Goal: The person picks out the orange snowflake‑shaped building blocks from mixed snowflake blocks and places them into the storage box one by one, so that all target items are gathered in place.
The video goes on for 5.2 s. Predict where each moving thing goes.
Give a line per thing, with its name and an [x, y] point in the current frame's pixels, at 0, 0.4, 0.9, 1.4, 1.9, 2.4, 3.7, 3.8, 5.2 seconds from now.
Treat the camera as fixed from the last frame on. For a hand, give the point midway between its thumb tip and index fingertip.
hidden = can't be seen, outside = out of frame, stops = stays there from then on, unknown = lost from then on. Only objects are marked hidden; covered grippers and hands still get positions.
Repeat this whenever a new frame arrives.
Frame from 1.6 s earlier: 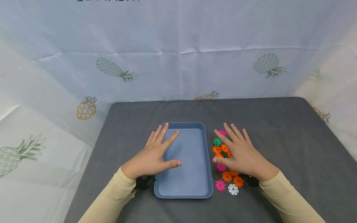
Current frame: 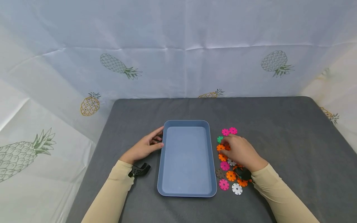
orange snowflake block: [220, 148] [221, 148] [220, 147] [215, 138] [202, 131] [189, 125] [172, 129] stops
right hand: [222, 150] [223, 152] [221, 147] [217, 138] [204, 131] [191, 126] [173, 128] stops

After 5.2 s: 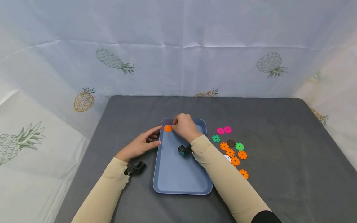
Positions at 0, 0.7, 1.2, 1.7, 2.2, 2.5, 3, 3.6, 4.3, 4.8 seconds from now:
orange snowflake block: [217, 155] [217, 155] [217, 155] [217, 155] [217, 155] [216, 154] [216, 154] [217, 153] [214, 144] [208, 134]
right hand: [171, 127] [182, 128] [201, 131] [212, 141] [216, 152] [217, 155] [217, 155] [218, 156] [217, 145] [211, 135]

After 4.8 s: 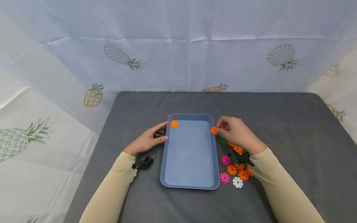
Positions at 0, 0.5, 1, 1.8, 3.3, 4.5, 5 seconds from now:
orange snowflake block: [215, 131] [203, 128] [191, 128] [178, 128] [172, 131] stops
right hand: [218, 132] [205, 128] [192, 128] [179, 127] [175, 132] [184, 127] [193, 132]

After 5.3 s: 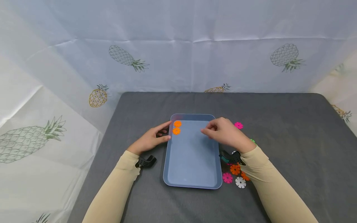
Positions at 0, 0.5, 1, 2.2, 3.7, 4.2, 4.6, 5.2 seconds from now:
orange snowflake block: hidden hidden [233, 143] [233, 143] [217, 133] [204, 132] [190, 132] [180, 136]
right hand: [204, 135] [219, 138] [229, 140] [236, 146] [221, 134] [208, 132] [193, 132] [182, 136]

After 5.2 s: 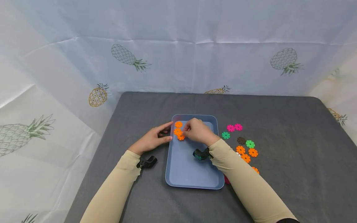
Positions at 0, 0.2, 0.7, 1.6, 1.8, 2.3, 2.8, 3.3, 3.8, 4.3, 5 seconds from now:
right hand: [183, 136] [182, 138] [180, 140] [180, 139] [180, 139] [182, 138] [187, 138] [197, 140] [211, 139] [226, 142] [240, 147]

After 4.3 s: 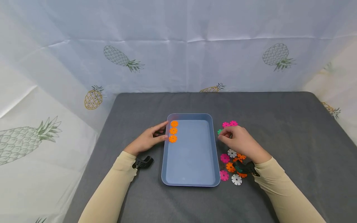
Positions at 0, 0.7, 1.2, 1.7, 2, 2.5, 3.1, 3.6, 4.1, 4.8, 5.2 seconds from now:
orange snowflake block: hidden [235, 146] [236, 146] [237, 147] [237, 147] [234, 145] [223, 138] [208, 134] [192, 136] [179, 142] [175, 146]
right hand: [221, 139] [235, 144] [236, 148] [237, 148] [239, 148] [238, 145] [227, 138] [211, 134] [194, 135] [180, 141] [176, 144]

